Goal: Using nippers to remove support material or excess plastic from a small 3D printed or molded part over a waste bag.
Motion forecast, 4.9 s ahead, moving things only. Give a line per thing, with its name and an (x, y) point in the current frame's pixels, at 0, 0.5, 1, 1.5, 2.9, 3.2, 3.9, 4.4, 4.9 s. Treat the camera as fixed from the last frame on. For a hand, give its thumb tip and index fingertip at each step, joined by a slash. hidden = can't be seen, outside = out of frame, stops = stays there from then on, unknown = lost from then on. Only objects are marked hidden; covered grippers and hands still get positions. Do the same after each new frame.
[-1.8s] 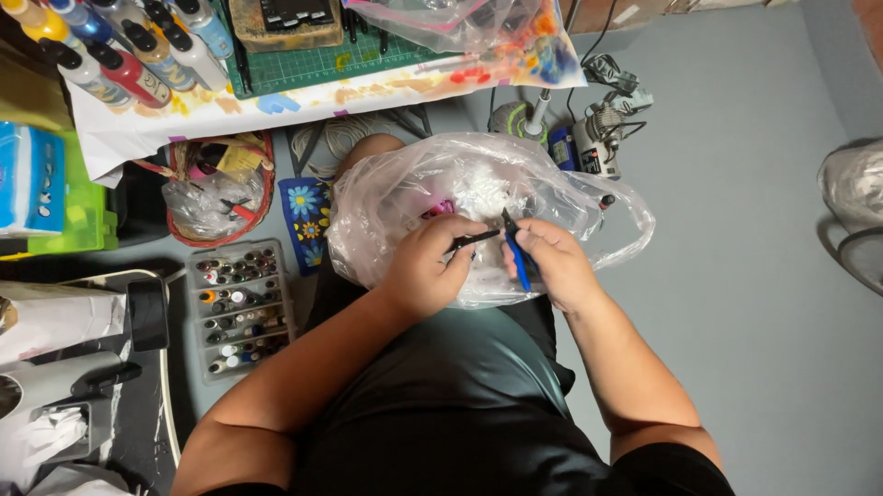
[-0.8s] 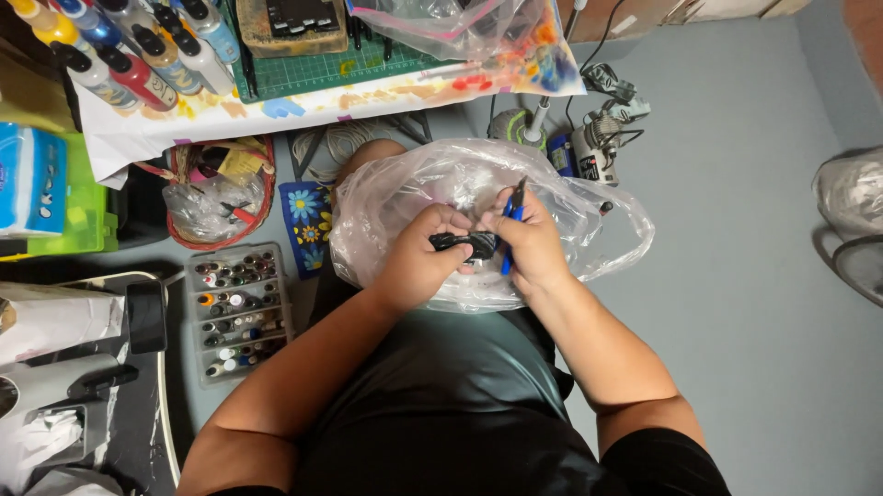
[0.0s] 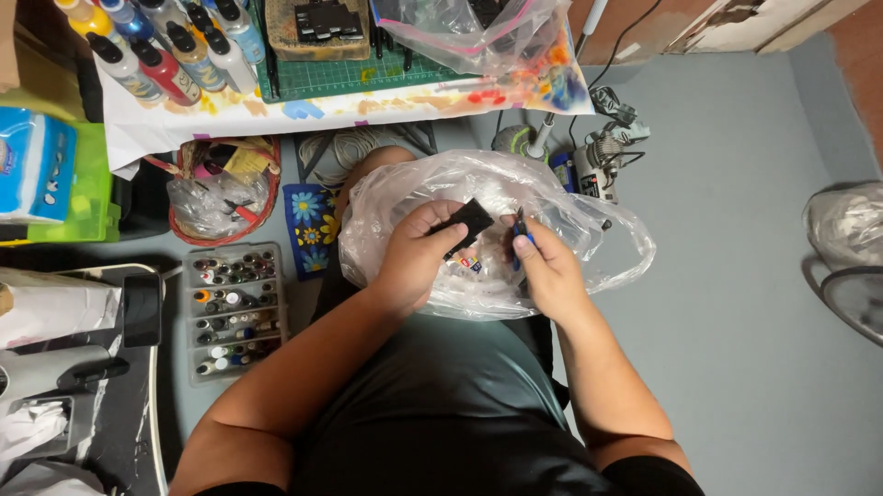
small black plastic part: (466, 223) (472, 233) (462, 229) (466, 234) (481, 257) (477, 254) (481, 249) (484, 258) (486, 256)
blue-handled nippers: (521, 238) (510, 246) (505, 289) (546, 249) (514, 249) (527, 242) (505, 246) (516, 240) (511, 257)
left hand: (466, 226)/(467, 207) (477, 232)/(469, 196) (463, 230)/(452, 186) (471, 237)/(465, 197) (486, 255)/(488, 220) (479, 256)/(488, 223) (483, 250)/(483, 215) (495, 256)/(501, 220) (490, 258)/(495, 225)
right hand: (524, 238)/(510, 222) (502, 251)/(507, 220) (516, 281)/(492, 259) (534, 258)/(535, 232) (505, 258)/(496, 274) (524, 244)/(510, 258) (504, 250)/(502, 217) (518, 246)/(503, 247) (506, 258)/(493, 251)

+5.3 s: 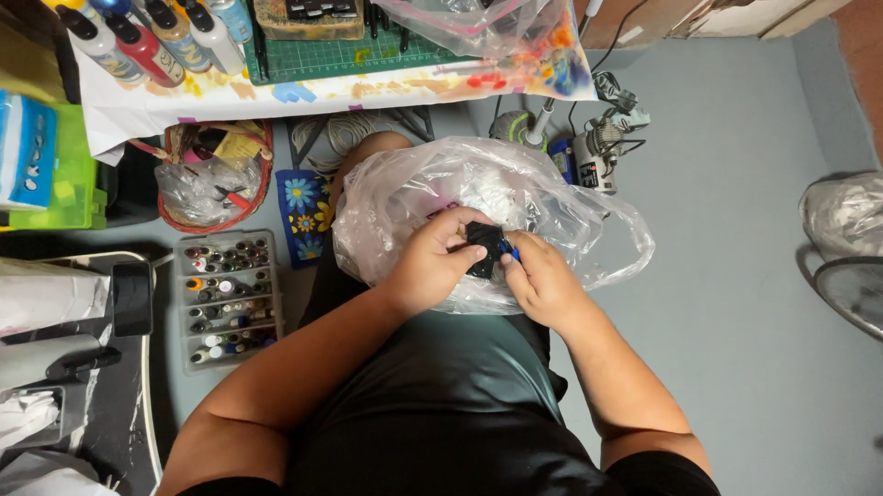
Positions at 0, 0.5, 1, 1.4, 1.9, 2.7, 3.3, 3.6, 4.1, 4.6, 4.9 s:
blue-handled nippers: (509, 249) (530, 248) (518, 259) (518, 259) (532, 255) (525, 262) (523, 249) (519, 247) (511, 250) (510, 249) (516, 240)
left hand: (490, 249)/(496, 219) (480, 243)/(494, 224) (483, 243)/(495, 229) (490, 249)/(498, 226) (480, 238)/(499, 229) (471, 237)/(502, 236) (483, 248)/(490, 205) (484, 250)/(491, 209) (489, 250)/(495, 214) stops
right hand: (508, 254)/(494, 244) (528, 252)/(510, 253) (513, 259)/(501, 233) (515, 263)/(511, 247) (528, 254)/(515, 241) (523, 268)/(520, 260) (524, 250)/(505, 248) (514, 245)/(505, 229) (506, 252)/(495, 229) (505, 253)/(500, 242) (519, 242)/(502, 239)

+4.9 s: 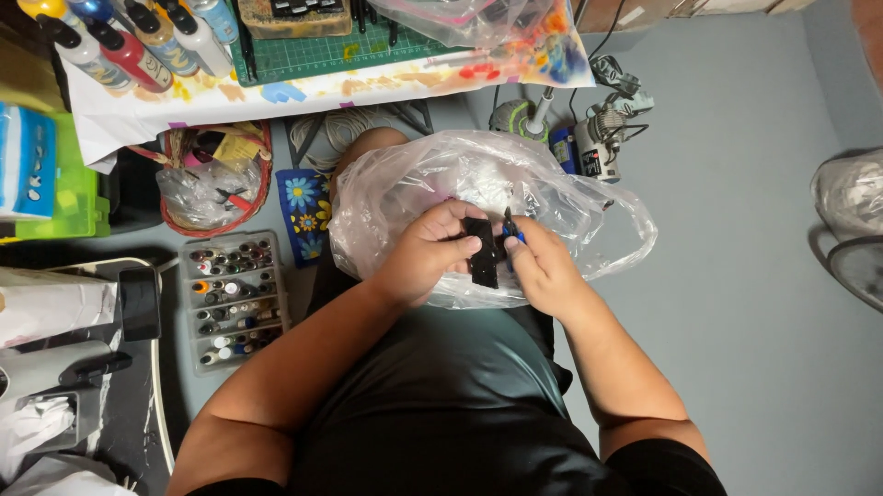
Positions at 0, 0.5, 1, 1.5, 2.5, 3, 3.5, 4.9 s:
small black plastic part: (480, 251) (485, 253) (473, 231) (472, 226) (476, 225) (474, 225) (474, 226) (464, 221)
blue-handled nippers: (512, 233) (507, 246) (522, 249) (509, 251) (505, 254) (510, 252) (506, 254) (506, 247)
left hand: (481, 242)/(488, 211) (483, 245)/(488, 217) (469, 228)/(473, 195) (469, 222)/(477, 191) (471, 222)/(485, 193) (470, 220)/(484, 192) (470, 220)/(483, 191) (460, 208)/(456, 183)
right hand: (515, 234)/(497, 232) (503, 248)/(496, 239) (516, 251)/(506, 237) (504, 256)/(499, 245) (505, 259)/(508, 257) (505, 254)/(498, 242) (505, 259)/(502, 248) (509, 248)/(488, 242)

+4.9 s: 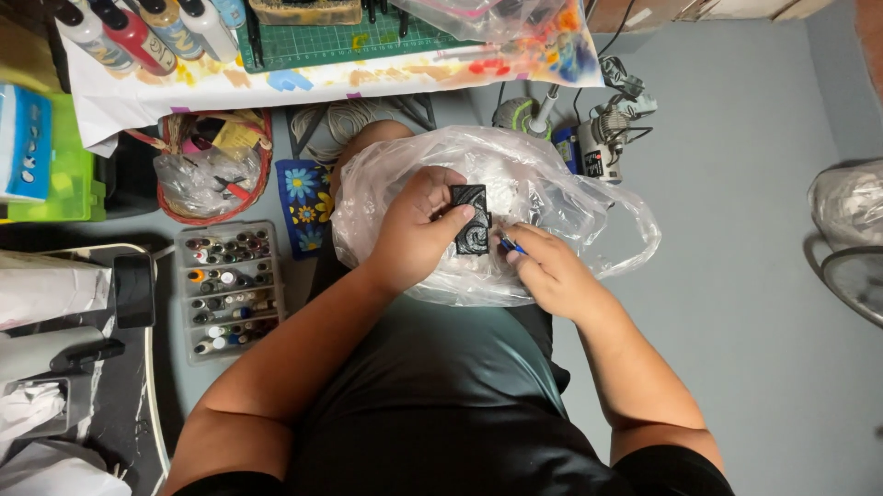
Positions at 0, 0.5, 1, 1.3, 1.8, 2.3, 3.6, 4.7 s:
small black plastic part: (470, 219) (464, 210) (456, 209) (466, 199) (479, 201) (487, 207) (483, 198) (470, 182)
blue-handled nippers: (512, 247) (521, 238) (512, 249) (552, 241) (524, 264) (508, 243) (507, 233) (522, 250)
left hand: (467, 206)/(464, 181) (460, 211)/(465, 171) (486, 203)/(491, 204) (460, 200)/(483, 172) (470, 209)/(487, 164) (474, 220)/(490, 177) (478, 221)/(485, 178) (466, 201)/(473, 178)
right hand: (515, 248)/(494, 241) (516, 236)/(497, 214) (505, 257)/(487, 252) (552, 239)/(535, 211) (529, 256)/(516, 248) (500, 242)/(492, 234) (502, 237)/(504, 228) (498, 268)/(500, 250)

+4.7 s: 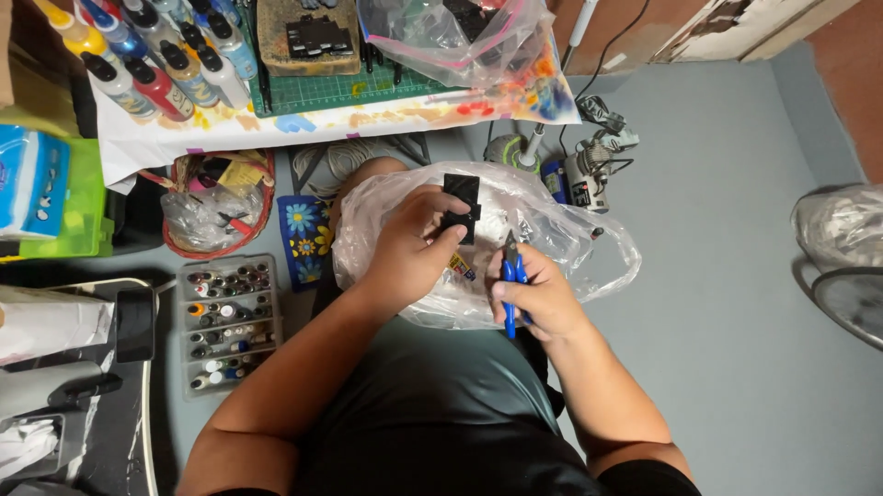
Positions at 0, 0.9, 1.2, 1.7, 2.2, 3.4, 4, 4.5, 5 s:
small black plastic part: (461, 208) (456, 203) (462, 210) (468, 211) (468, 212) (464, 215) (462, 230) (459, 219) (466, 229)
blue-handled nippers: (512, 271) (477, 324) (504, 278) (498, 266) (496, 263) (497, 270) (499, 281) (492, 266) (486, 257)
left hand: (457, 226)/(463, 205) (447, 215)/(458, 191) (457, 230)/(469, 207) (464, 235)/(476, 216) (465, 237)/(478, 217) (459, 230)/(471, 209) (458, 240)/(473, 238) (460, 233)/(447, 185) (470, 241)/(457, 190)
right hand: (490, 288)/(492, 271) (454, 344)/(442, 320) (497, 292)/(492, 255) (493, 271)/(486, 237) (491, 269)/(480, 256) (493, 273)/(487, 253) (502, 274)/(481, 273) (485, 274)/(468, 268) (486, 267)/(472, 252)

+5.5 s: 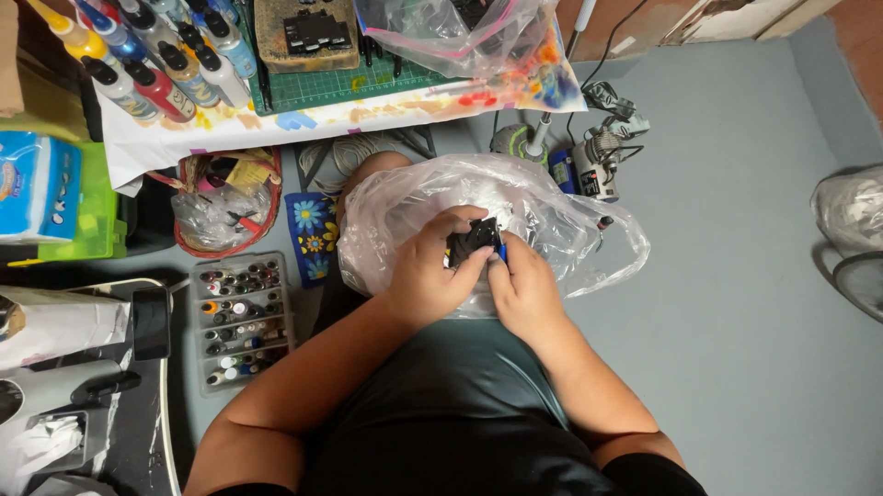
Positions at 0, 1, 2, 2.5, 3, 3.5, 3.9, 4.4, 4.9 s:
small black plastic part: (472, 241) (462, 235) (474, 242) (473, 244) (462, 234) (463, 236) (460, 233) (460, 233) (452, 226)
blue-handled nippers: (501, 251) (512, 255) (508, 258) (506, 255) (503, 262) (498, 266) (499, 267) (497, 271) (507, 270)
left hand: (487, 247)/(467, 227) (476, 241)/(453, 217) (482, 245)/(463, 230) (483, 247)/(466, 232) (475, 235)/(446, 220) (474, 239)/(448, 224) (475, 235)/(445, 217) (471, 234)/(443, 227) (464, 229)/(434, 217)
right hand: (497, 257)/(489, 241) (504, 267)/(489, 250) (505, 262)/(494, 238) (505, 261)/(492, 250) (502, 270)/(487, 254) (497, 270)/(482, 248) (499, 272)/(483, 262) (495, 277)/(476, 269) (505, 279)/(487, 274)

